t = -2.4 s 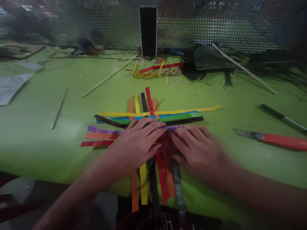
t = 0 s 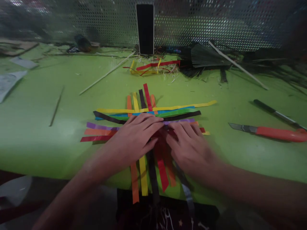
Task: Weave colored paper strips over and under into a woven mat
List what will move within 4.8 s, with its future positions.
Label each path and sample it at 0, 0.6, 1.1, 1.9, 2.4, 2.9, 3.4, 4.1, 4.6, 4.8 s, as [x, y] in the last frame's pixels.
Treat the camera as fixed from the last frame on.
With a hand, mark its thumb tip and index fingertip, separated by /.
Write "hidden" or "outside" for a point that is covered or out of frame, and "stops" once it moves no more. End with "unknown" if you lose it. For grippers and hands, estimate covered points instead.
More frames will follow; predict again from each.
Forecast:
gray paper strip: [180, 174] [180, 172] [176, 167] [174, 155] [172, 151] [172, 149] [172, 146] [176, 147] [176, 145] [175, 142]
left hand: [158, 136]/[165, 124] [157, 136]/[164, 124] [156, 137]/[165, 125] [158, 137]/[164, 126] [158, 136]/[164, 127] [160, 126]/[164, 116] stops
right hand: [172, 140]/[166, 135] [173, 139]/[165, 134] [171, 139]/[166, 130] [181, 185]/[173, 166] [180, 180]/[172, 161] [180, 178]/[171, 162] [181, 175]/[172, 158] [183, 174]/[173, 158] [185, 173]/[173, 158] [183, 169]/[172, 156]

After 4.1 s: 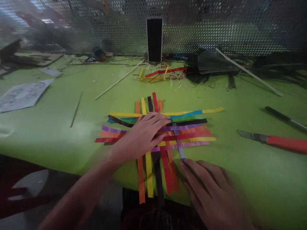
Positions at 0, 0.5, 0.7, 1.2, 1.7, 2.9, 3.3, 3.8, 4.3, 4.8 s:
gray paper strip: [181, 152] [181, 150] [180, 147] [177, 146] [177, 144] [176, 141] [174, 140] [174, 140] [177, 147] [175, 147]
left hand: [166, 132]/[172, 122] [167, 131]/[172, 120] [167, 131]/[171, 120] [166, 132]/[172, 121] [168, 133]/[172, 121] [167, 122]/[170, 115] [166, 121]/[170, 116] stops
right hand: [188, 180]/[178, 163] [190, 180]/[178, 163] [188, 175]/[177, 161] [190, 175]/[175, 160] [190, 173]/[177, 158] [185, 172]/[173, 157] [185, 174]/[174, 157] [182, 171]/[174, 154] [189, 182]/[180, 166] [183, 184]/[175, 166]

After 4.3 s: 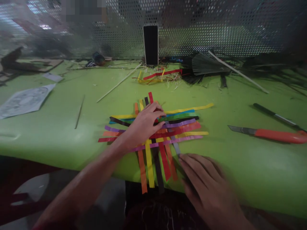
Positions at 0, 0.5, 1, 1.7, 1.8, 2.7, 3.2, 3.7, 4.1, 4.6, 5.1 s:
gray paper strip: [175, 142] [172, 143] [174, 140] [172, 137] [172, 137] [167, 130] [167, 132] [168, 130] [168, 130] [169, 131] [169, 128]
left hand: [164, 121]/[167, 117] [164, 120]/[167, 117] [167, 123]/[168, 118] [167, 124]/[168, 117] [166, 124]/[167, 116] [164, 133]/[164, 120] [165, 133]/[164, 120] [167, 134]/[169, 126] stops
right hand: [186, 173]/[177, 159] [181, 175]/[173, 159] [180, 172]/[176, 156] [176, 171]/[174, 153] [177, 172]/[175, 154] [168, 172]/[169, 149] [175, 174]/[172, 155] [175, 174]/[171, 156] [176, 173]/[172, 155] [178, 170]/[172, 155] [182, 169]/[177, 155]

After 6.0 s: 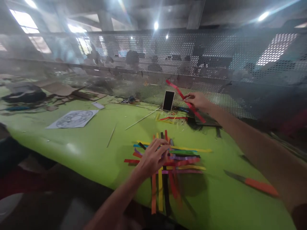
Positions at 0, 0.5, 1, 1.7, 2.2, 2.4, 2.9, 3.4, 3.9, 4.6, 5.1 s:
red paper strip: [185, 100] [190, 153] [203, 194] outside outside outside outside outside outside outside outside
left hand: [166, 150]/[171, 148] [173, 138]/[174, 139] [178, 189]/[176, 187] outside outside outside outside outside outside outside outside
right hand: [187, 95]/[187, 102] [184, 155]/[186, 156] [206, 205]/[208, 206] outside outside outside outside outside outside outside outside

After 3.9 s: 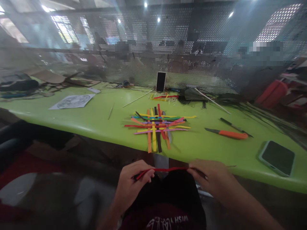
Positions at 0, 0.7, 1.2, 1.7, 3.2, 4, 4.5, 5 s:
red paper strip: [173, 169] [160, 166] [153, 165] [154, 170] [179, 169] [169, 162] [166, 171] [166, 168]
left hand: [151, 168]/[154, 174] [130, 159]/[129, 168] [125, 163]/[125, 170] [128, 178]/[133, 178] [181, 150]/[182, 159] [178, 143]/[182, 146] [174, 149]/[177, 154] [172, 144]/[174, 152]
right hand: [190, 167]/[190, 173] [192, 171]/[187, 173] [188, 163]/[184, 168] [191, 154]/[186, 159] [183, 151]/[185, 157] [184, 145]/[180, 149] [183, 146]/[180, 151] [181, 148]/[181, 155]

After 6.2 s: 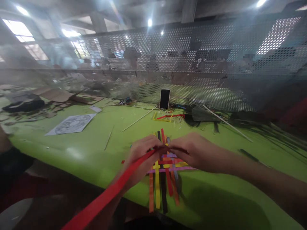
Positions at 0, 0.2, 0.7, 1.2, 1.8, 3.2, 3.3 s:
red paper strip: [118, 185] [103, 184] [154, 132] [180, 110] [170, 111] stops
yellow paper strip: [155, 116] [155, 116] [155, 116] [155, 116] [155, 116] [199, 138] [201, 139]
left hand: [166, 147]/[167, 151] [165, 150]/[163, 155] [139, 130]/[139, 140] [117, 133]/[119, 135] [104, 165]/[106, 166] [160, 152]/[159, 144] [165, 151]/[164, 144]
right hand: [170, 150]/[169, 154] [170, 152]/[169, 156] [184, 131]/[192, 134] [191, 111]/[199, 117] [166, 123]/[167, 119] [200, 145]/[205, 143] [201, 146]/[206, 144]

